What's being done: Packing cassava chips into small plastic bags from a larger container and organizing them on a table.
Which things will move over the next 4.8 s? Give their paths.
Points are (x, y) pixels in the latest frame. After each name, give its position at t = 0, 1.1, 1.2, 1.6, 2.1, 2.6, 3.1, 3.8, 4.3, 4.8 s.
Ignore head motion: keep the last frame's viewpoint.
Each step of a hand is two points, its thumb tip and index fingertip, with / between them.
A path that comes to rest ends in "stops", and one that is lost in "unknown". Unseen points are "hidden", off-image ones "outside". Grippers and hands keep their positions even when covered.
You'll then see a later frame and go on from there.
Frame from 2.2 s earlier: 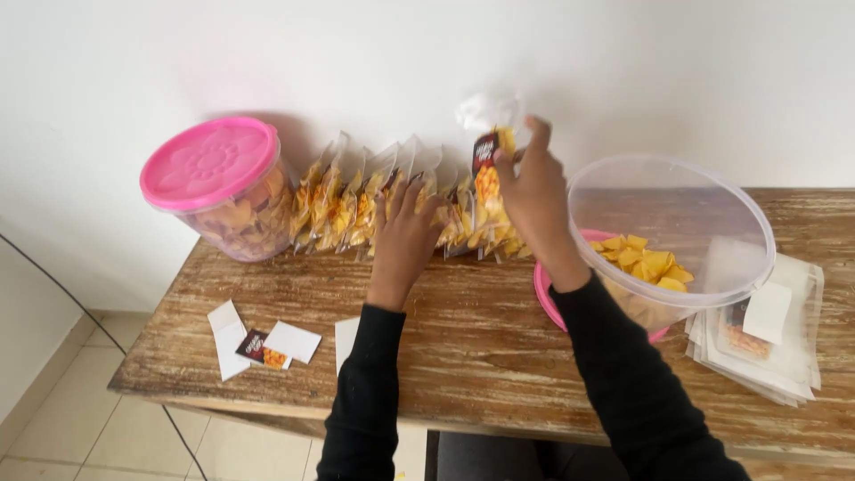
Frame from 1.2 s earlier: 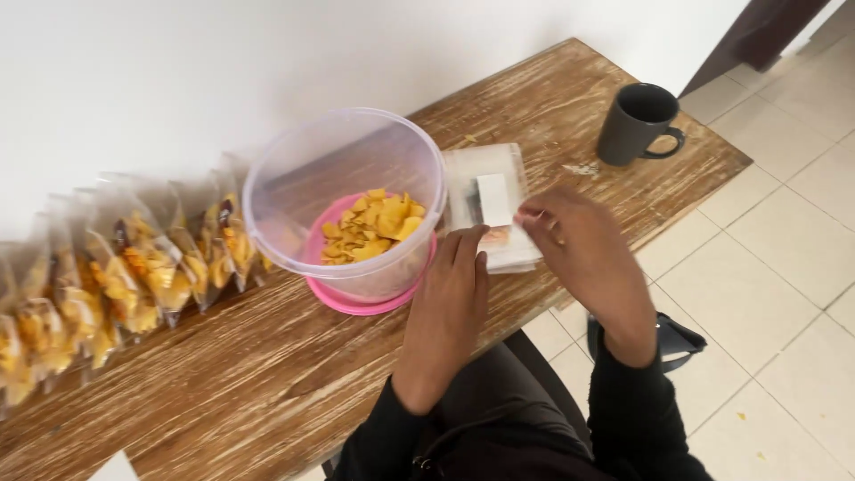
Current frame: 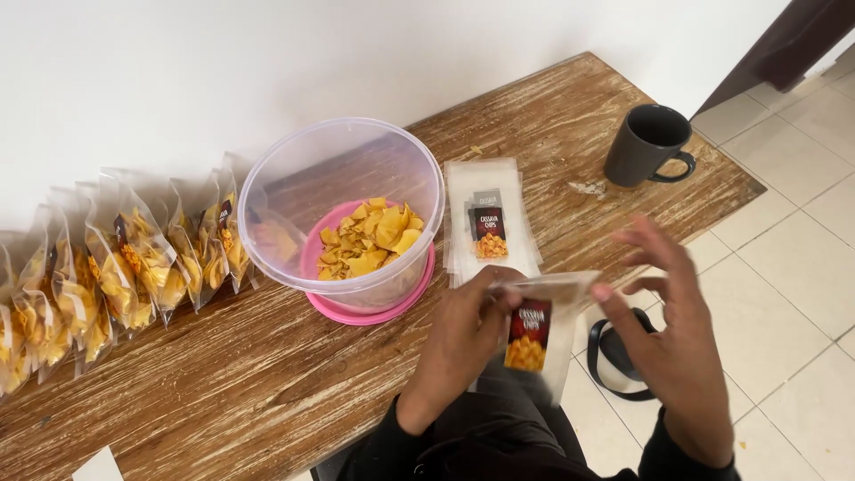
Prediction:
clear labeled zip bag: (534, 334) (425, 338) (420, 340) (420, 338) (379, 326) (414, 347) (368, 325) (333, 226) (216, 182) (252, 185)
left hand: (512, 294)/(515, 293) (450, 392)/(438, 341) (420, 395)/(438, 355) (431, 390)/(440, 359) (432, 391)/(399, 348) (419, 386)/(407, 410) (452, 381)/(413, 380) (317, 198)/(234, 152) (268, 193)/(163, 112) (289, 205)/(207, 137)
right hand: (598, 293)/(636, 219) (456, 398)/(438, 377) (448, 409)/(444, 384) (449, 413)/(450, 339) (443, 407)/(422, 362) (439, 364)/(426, 357) (445, 458)/(404, 361) (406, 274)/(298, 186) (411, 265)/(353, 250) (393, 282)/(358, 273)

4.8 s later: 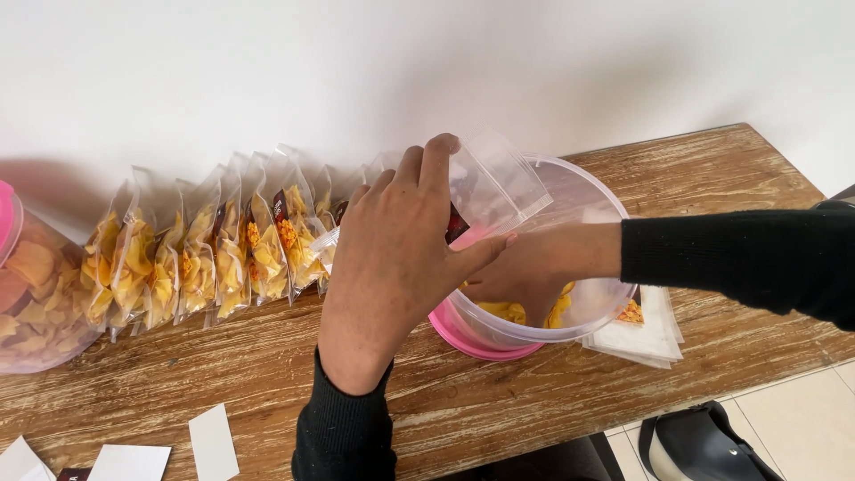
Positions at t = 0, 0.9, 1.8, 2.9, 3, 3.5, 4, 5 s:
clear labeled zip bag: (461, 211) (460, 215) (481, 211) (479, 212) (479, 212) (478, 208) (450, 216) (436, 211)
handful of yellow cassava chips: hidden (562, 202) (553, 153) (558, 173) (553, 183) (499, 184) hidden hidden
left hand: (502, 242)/(451, 161) (506, 242)/(478, 151) (514, 242)/(491, 133) (520, 248)/(500, 137) (518, 252)/(497, 140) (532, 248)/(488, 141) (488, 247)/(459, 173) (471, 245)/(443, 175)
right hand: (535, 329)/(492, 307) (587, 205)/(561, 198) (559, 169)/(548, 149) (555, 184)/(550, 159) (551, 196)/(534, 183) (540, 161)/(523, 103) (513, 307)/(478, 262) (503, 310)/(485, 312)

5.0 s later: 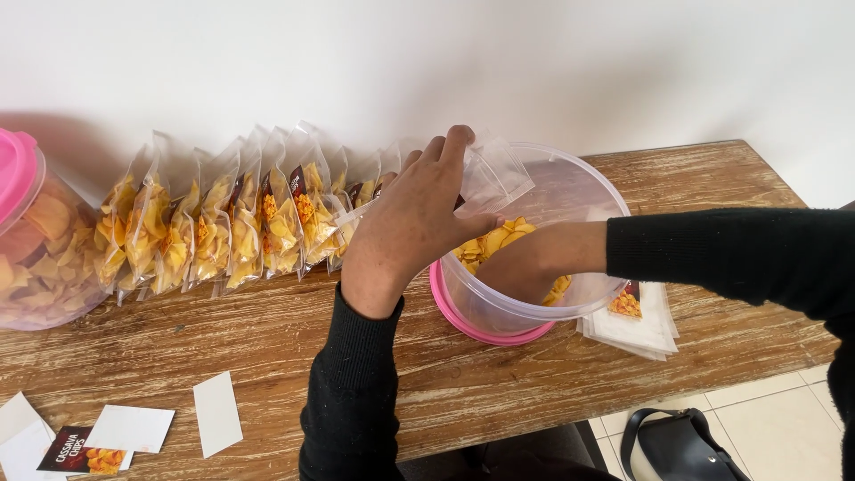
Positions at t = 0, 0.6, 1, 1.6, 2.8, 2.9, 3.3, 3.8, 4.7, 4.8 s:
clear labeled zip bag: (465, 190) (497, 206) (496, 197) (484, 191) (494, 192) (493, 193) (505, 195) (497, 186) stops
handful of yellow cassava chips: hidden (575, 138) (528, 161) hidden hidden hidden hidden hidden hidden hidden
handful of yellow cassava chips: hidden hidden hidden hidden (552, 136) (552, 139) (545, 160) (518, 170) (506, 187) hidden
left hand: (496, 224)/(473, 156) (527, 249)/(500, 150) (531, 228)/(498, 129) (522, 224)/(488, 151) (537, 220)/(492, 134) (533, 224)/(492, 133) (549, 236)/(514, 144) (539, 223)/(504, 132) (536, 218)/(511, 124) (536, 221)/(514, 127)
right hand: (515, 295)/(497, 297) (583, 166)/(564, 143) (570, 164)/(524, 133) (527, 256)/(496, 222) (575, 146)/(510, 120) (575, 139)/(516, 126) (552, 165)/(526, 108) (566, 160)/(545, 145) (570, 189)/(513, 165) (563, 192)/(518, 190)

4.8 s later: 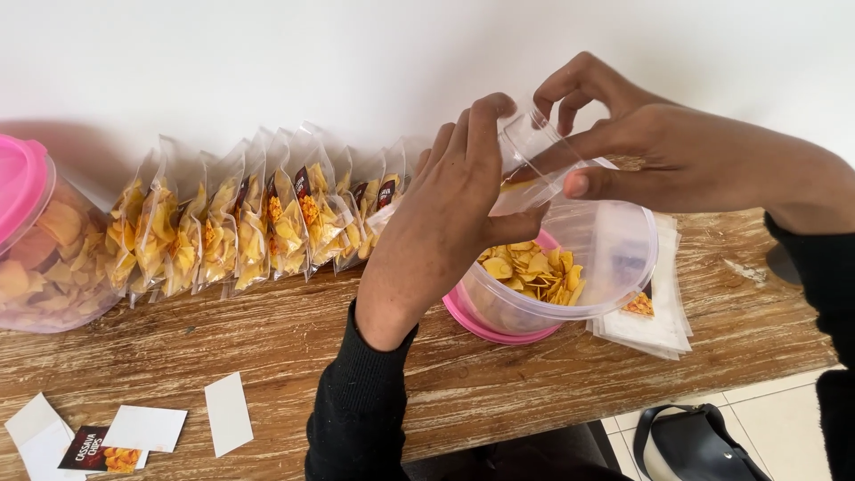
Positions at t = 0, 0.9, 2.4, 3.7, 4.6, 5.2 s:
clear labeled zip bag: (508, 184) (472, 212) (532, 190) (442, 378) (394, 308) (510, 175)
left hand: (543, 222)/(519, 125) (500, 257)/(482, 184) (571, 224)/(535, 126) (457, 430)/(352, 319) (452, 322)/(353, 260) (554, 204)/(492, 104)
right hand: (570, 193)/(523, 190) (511, 262)/(491, 236) (575, 148)/(564, 138) (483, 383)/(483, 377) (523, 283)/(479, 243) (522, 282)/(510, 268)

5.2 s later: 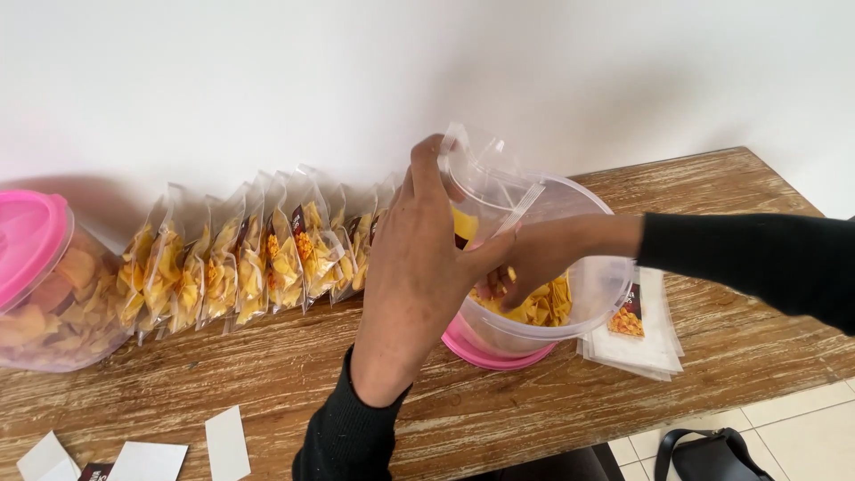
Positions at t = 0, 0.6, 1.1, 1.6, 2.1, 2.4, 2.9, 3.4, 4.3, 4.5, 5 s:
clear labeled zip bag: (470, 211) (484, 232) (476, 217) (483, 225) (440, 290) (396, 360) (372, 406) (387, 465) outside (239, 367) (185, 236)
handful of yellow cassava chips: (502, 283) (521, 147) (489, 192) (504, 167) hidden hidden hidden hidden hidden hidden hidden
left hand: (512, 236)/(450, 149) (517, 264)/(461, 169) (519, 242)/(448, 159) (532, 246)/(452, 158) (502, 307)/(412, 229) (464, 368)/(345, 342) (364, 454)/(253, 400) (384, 461)/(380, 440) outside/(204, 458) outside (163, 301)/(148, 266)
right hand: (503, 308)/(492, 295) (534, 142)/(526, 110) (504, 182)/(483, 181) (520, 160)/(497, 152) (566, 254)/(517, 233) (447, 395)/(418, 337) (409, 426)/(406, 414) (402, 456)/(392, 452) outside/(284, 479) (243, 353)/(255, 341) (185, 239)/(224, 183)

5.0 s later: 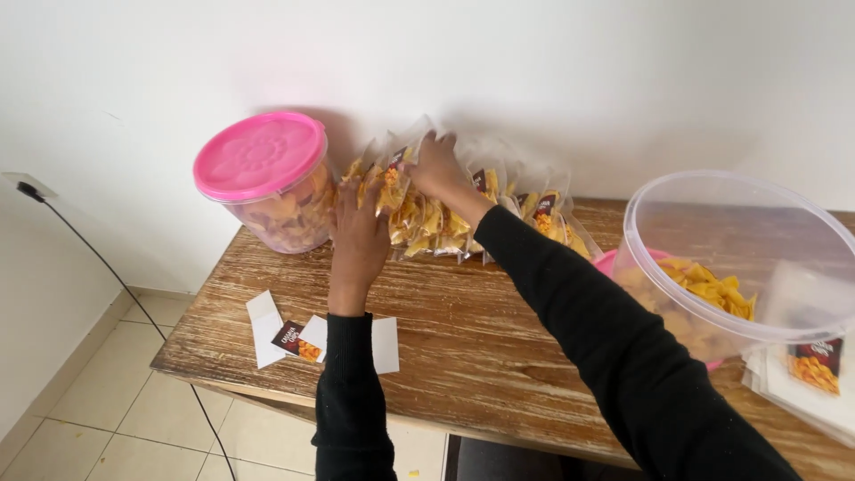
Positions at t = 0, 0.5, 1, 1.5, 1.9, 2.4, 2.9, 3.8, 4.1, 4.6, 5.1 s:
clear labeled zip bag: (398, 171) (423, 189) stops
clear labeled zip bag: (815, 361) (815, 361) (815, 361) (835, 355) outside outside outside outside outside (795, 329) (763, 316)
left hand: (387, 212)/(383, 183) (820, 369)/outside (802, 426)/(813, 384) (845, 434)/(833, 385) (839, 405)/(832, 353) outside/(846, 379) (839, 387)/(820, 352) outside outside (841, 435)/(843, 390) (792, 407)/(808, 370)
right hand: (397, 174)/(434, 136) outside (833, 387)/outside outside outside outside outside outside outside outside/(800, 396) (787, 456)/(771, 384)

